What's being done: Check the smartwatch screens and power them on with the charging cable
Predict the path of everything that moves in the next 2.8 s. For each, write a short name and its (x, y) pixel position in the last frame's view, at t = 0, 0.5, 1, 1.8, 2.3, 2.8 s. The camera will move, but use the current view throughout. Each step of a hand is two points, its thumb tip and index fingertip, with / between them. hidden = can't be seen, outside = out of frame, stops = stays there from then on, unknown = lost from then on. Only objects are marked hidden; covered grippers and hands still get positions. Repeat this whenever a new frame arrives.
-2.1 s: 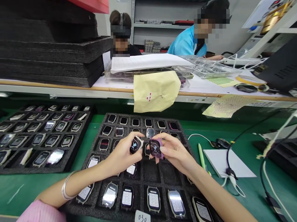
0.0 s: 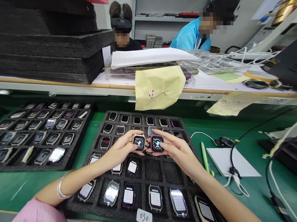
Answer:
silver smartwatch: (139, 142) (140, 145) (141, 145) (156, 164) (149, 153) (144, 151)
purple smartwatch: (157, 144) (158, 146) (169, 158) (175, 176) stops
black smartwatch: hidden hidden hidden (185, 153) (182, 145) (173, 141)
left hand: (139, 146)/(145, 132) (141, 148)/(146, 135) (147, 145)/(147, 136) (156, 175)/(162, 159) (160, 158)/(153, 142) (156, 156)/(148, 142)
right hand: (160, 142)/(153, 128) (157, 146)/(152, 132) (167, 165)/(162, 151) (182, 152)/(180, 148) (174, 147)/(169, 140) (178, 149)/(165, 130)

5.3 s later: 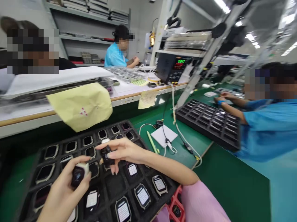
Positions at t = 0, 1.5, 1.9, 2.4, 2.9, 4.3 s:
silver smartwatch: (79, 175) (84, 162) (84, 165) (92, 167) (94, 167) (80, 162)
black smartwatch: (107, 156) (100, 150) (120, 143) (133, 143) hidden hidden
silver smartwatch with dark screen: (124, 153) (124, 153) (124, 153) (124, 153) (124, 150) (98, 146)
left hand: (92, 168)/(88, 158) (86, 165)/(87, 148) (89, 161)/(91, 150) (100, 179)/(97, 155) (103, 173)/(102, 150) (91, 162)/(89, 149)
right hand: (109, 157)/(95, 148) (101, 161)/(95, 136) (120, 149)/(116, 136) (135, 145)/(129, 134) (122, 153)/(122, 150) (104, 143)/(93, 135)

